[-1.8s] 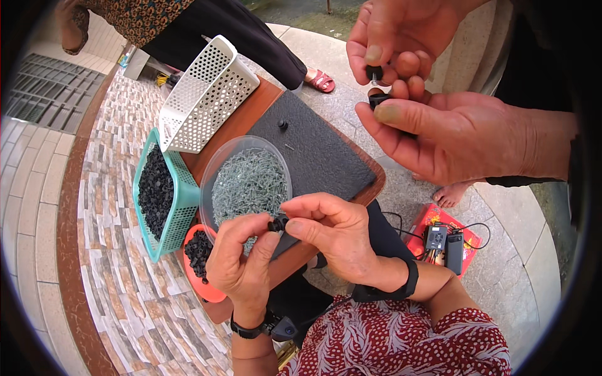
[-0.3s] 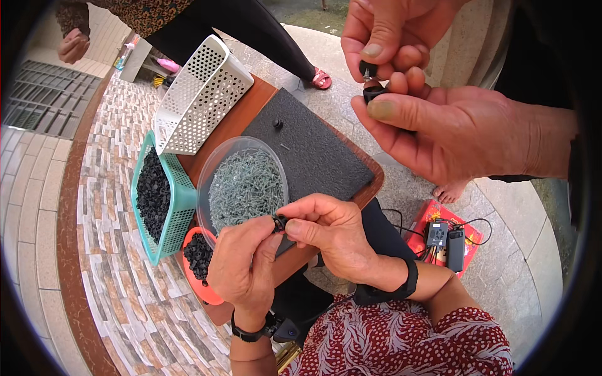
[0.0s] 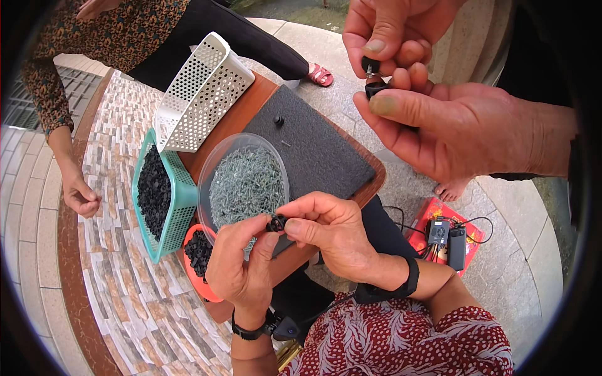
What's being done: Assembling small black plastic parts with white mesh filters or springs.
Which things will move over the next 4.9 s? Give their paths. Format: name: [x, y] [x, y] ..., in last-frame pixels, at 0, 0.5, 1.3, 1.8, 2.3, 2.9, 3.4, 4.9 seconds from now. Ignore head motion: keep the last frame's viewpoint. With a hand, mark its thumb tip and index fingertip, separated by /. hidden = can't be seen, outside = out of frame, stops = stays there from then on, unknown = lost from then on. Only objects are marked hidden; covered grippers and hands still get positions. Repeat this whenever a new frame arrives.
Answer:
left hand: [276, 232]/[261, 220] [278, 232]/[262, 224] [281, 231]/[267, 227] [282, 232]/[269, 231] [280, 232]/[266, 232] [289, 239]/[265, 232] [289, 247]/[265, 228] [294, 241]/[278, 234]
right hand: [289, 224]/[281, 212] [288, 224]/[280, 213] [289, 230]/[282, 216] [288, 233]/[282, 220] [286, 234]/[279, 223] [287, 238]/[283, 225] [290, 236]/[287, 224] [296, 233]/[289, 221]

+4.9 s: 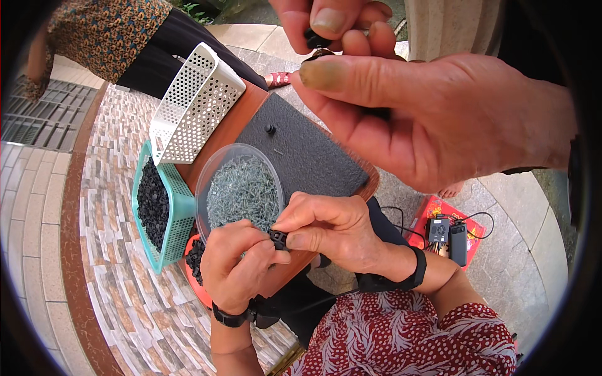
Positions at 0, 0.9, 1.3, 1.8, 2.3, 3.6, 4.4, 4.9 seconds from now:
small black plastic cap: [274, 237] [276, 238] [277, 234] [277, 239] [278, 240] [276, 213] [252, 216] [265, 246]
black plastic ring housing: [280, 240] [283, 240] [282, 236] [283, 240] [284, 241] [279, 209] [256, 213] [273, 240]
left hand: [288, 250]/[271, 245] [295, 254]/[269, 238] [295, 251]/[269, 237] [297, 254]/[269, 241] [298, 257]/[271, 239] [264, 210]/[268, 194] [239, 217]/[255, 203] [276, 256]/[260, 226]
right hand: [289, 243]/[281, 232] [288, 241]/[284, 232] [290, 241]/[284, 230] [290, 243]/[285, 232] [293, 243]/[283, 232] [282, 195]/[288, 204] [263, 210]/[270, 215] [281, 251]/[283, 239]

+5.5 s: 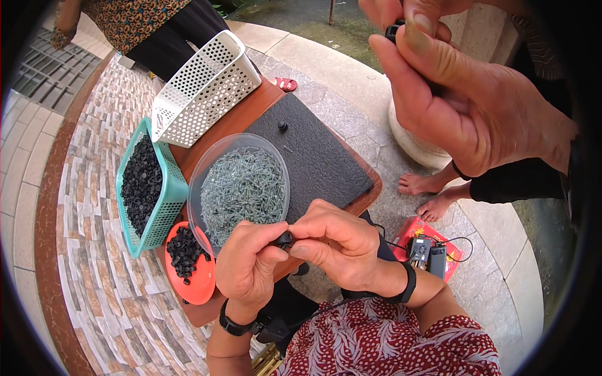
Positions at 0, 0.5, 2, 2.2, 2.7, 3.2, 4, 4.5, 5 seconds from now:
small black plastic cap: [280, 242] [273, 244] [259, 228] [261, 225] [254, 228] [253, 226] [253, 239] [238, 247] [242, 256]
black plastic ring housing: [286, 238] [278, 240] [264, 227] [265, 223] [258, 228] [256, 234] [254, 244] [242, 247] [244, 255]
left hand: [297, 253]/[281, 224] [287, 255]/[272, 229] [256, 227]/[263, 221] [255, 228]/[261, 220] [243, 228]/[254, 214] [234, 221]/[252, 212] [238, 236]/[248, 218] [237, 261]/[229, 239] [249, 260]/[231, 249]
right hand: [295, 250]/[295, 236] [286, 251]/[286, 239] [275, 238]/[282, 234] [276, 235]/[280, 230] [274, 236]/[272, 232] [281, 224]/[273, 213] [263, 248]/[255, 233] [252, 250]/[244, 234] [255, 254]/[243, 240]

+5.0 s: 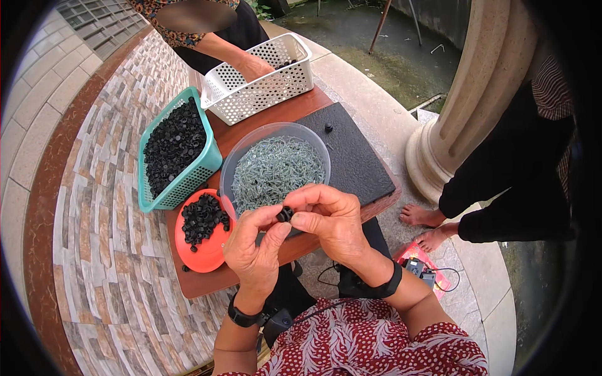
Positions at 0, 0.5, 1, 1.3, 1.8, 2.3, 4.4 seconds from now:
small black plastic cap: [282, 216] [272, 196] [255, 151] [257, 151] [266, 190] [255, 177] hidden
black plastic ring housing: [288, 213] [294, 209] [300, 205] stops
left hand: [288, 222]/[275, 208] [263, 198]/[268, 192] [244, 155]/[254, 154] [243, 151]/[255, 155] [254, 186]/[265, 185] [247, 171]/[251, 172] outside
right hand: [294, 217]/[290, 201] [297, 204]/[292, 192] [291, 219]/[283, 198] [313, 208]/[307, 196] [322, 254]/[317, 241] [332, 264]/[328, 253] [338, 144]/[337, 140]

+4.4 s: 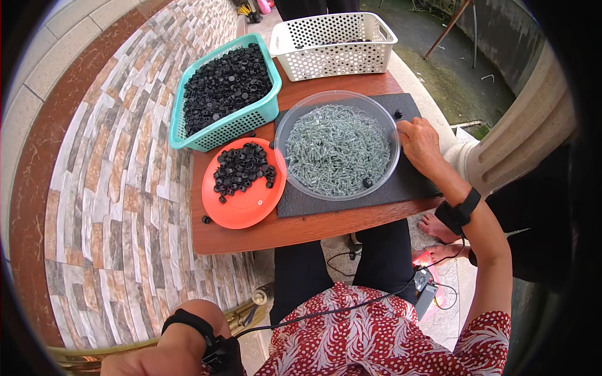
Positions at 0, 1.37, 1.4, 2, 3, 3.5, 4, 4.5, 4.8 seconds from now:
small black plastic cap: hidden hidden hidden [235, 200] [346, 213] [346, 213] [340, 212] [343, 222] [340, 229]
small metal spring: hidden hidden hidden hidden [351, 213] [350, 216] [348, 219] [347, 221] [342, 227]
left hand: outside [220, 197]/[217, 190] [222, 196]/[220, 190] [232, 198]/[233, 192] [339, 217]/[340, 203] [341, 217]/[340, 205] [334, 214]/[333, 202] [331, 220]/[337, 211] [333, 227]/[337, 216]
right hand: [401, 135]/[400, 131] [424, 160]/[423, 157] [424, 160]/[423, 158] [412, 194]/[413, 188] [360, 214]/[363, 203] [353, 221]/[361, 207] [351, 225]/[353, 206] [344, 232]/[351, 212] [346, 238]/[348, 215]

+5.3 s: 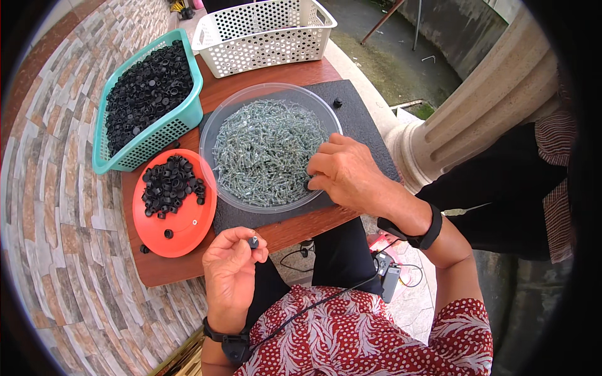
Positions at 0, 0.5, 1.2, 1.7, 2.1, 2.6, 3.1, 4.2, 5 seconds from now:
small black plastic cap: [253, 243] [264, 228] [277, 210] [288, 215] [295, 212] [300, 213] hidden [295, 215] [296, 218]
black plastic ring housing: [309, 184] [300, 193] [294, 209] [309, 200] [299, 207] [297, 213] stops
small metal spring: [254, 239] [265, 224] [278, 205] [296, 211] [301, 211] hidden hidden hidden hidden
left hand: [243, 241]/[250, 234] [252, 226]/[260, 220] [266, 212]/[271, 200] [277, 211]/[276, 206] [288, 213]/[280, 208] [296, 210]/[287, 211] [298, 206]/[291, 211] [292, 217]/[283, 206] [295, 222]/[286, 213]
right hand: [318, 179]/[320, 174] [303, 188]/[296, 180] [300, 217]/[301, 197] [323, 186]/[300, 190] [317, 190]/[296, 196] [314, 198]/[297, 206] [310, 200]/[296, 209] [313, 204]/[301, 204] [309, 219]/[299, 204]

